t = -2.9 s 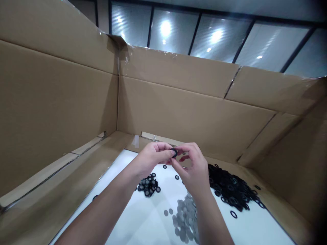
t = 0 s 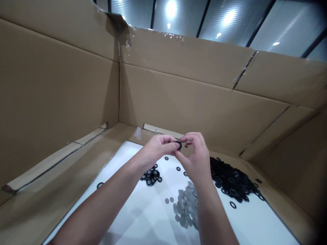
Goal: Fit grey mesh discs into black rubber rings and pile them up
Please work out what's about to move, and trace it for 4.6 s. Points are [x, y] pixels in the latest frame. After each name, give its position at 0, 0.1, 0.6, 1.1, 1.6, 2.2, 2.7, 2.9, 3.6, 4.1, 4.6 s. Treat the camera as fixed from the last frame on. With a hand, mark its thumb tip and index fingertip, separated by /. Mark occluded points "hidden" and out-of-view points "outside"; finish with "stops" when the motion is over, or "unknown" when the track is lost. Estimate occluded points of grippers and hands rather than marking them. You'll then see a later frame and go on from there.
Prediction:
right hand: [177, 147]/[182, 142] [175, 148]/[179, 140] [176, 148]/[178, 143] [176, 147]/[181, 141] [176, 147]/[177, 142] [174, 149]/[176, 140] [176, 146]/[176, 142] [174, 146]/[179, 141] [176, 146]/[178, 142] [175, 145]/[180, 142] [177, 147]/[190, 133]

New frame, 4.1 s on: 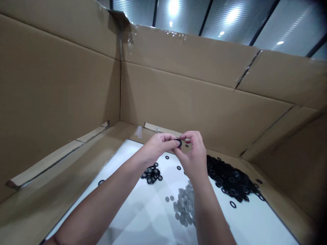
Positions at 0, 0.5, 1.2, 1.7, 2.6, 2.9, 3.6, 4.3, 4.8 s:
black rubber ring: hidden hidden [205, 179] [168, 178] [165, 177] [171, 174] [173, 176] [174, 180] [175, 179]
grey mesh disc: hidden hidden hidden hidden hidden [182, 178] [174, 177] [175, 181] [175, 180]
left hand: [182, 143]/[178, 146] [180, 141]/[177, 144] [156, 165]/[155, 162] [168, 177]/[166, 180] [166, 178]/[164, 179] [173, 175]/[169, 175] [174, 176]/[170, 176] [175, 182]/[172, 179] [174, 182]/[172, 182]
right hand: [176, 144]/[181, 141] [178, 146]/[191, 132] [202, 177]/[203, 173] [173, 186]/[169, 182] outside [183, 179]/[181, 175] [176, 176]/[176, 172] [175, 178]/[174, 182] [175, 178]/[175, 183]

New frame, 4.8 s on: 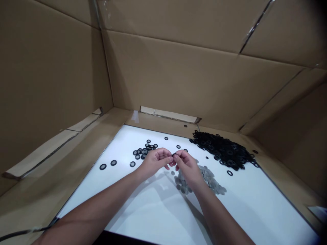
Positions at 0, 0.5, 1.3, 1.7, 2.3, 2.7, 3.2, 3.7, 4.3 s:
left hand: [173, 158]/[172, 158] [172, 161]/[170, 167] [171, 158]/[170, 160] [172, 155]/[169, 157] [173, 157]/[170, 158] [173, 158]/[170, 159] [172, 155]/[172, 159] [173, 156]/[172, 160] [171, 155]/[171, 157]
right hand: [174, 154]/[175, 159] [173, 155]/[175, 162] [172, 157]/[173, 161] [174, 155]/[172, 159] [173, 155]/[172, 157] [171, 157]/[172, 157] [174, 154]/[174, 156] [172, 157]/[174, 161] [174, 157]/[174, 150]

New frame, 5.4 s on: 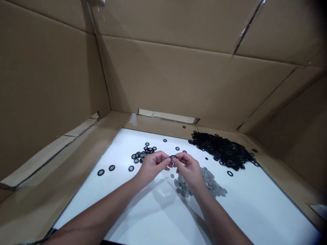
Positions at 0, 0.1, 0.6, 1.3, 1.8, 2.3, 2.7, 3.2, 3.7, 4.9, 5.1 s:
right hand: [173, 158]/[174, 161] [173, 158]/[174, 162] [173, 160]/[174, 163] [173, 160]/[175, 165] [173, 159]/[176, 164] [175, 161]/[176, 166] [173, 162]/[174, 166] [173, 162]/[174, 165] [174, 158]/[175, 162] [173, 161]/[175, 164] [173, 163]/[174, 167]

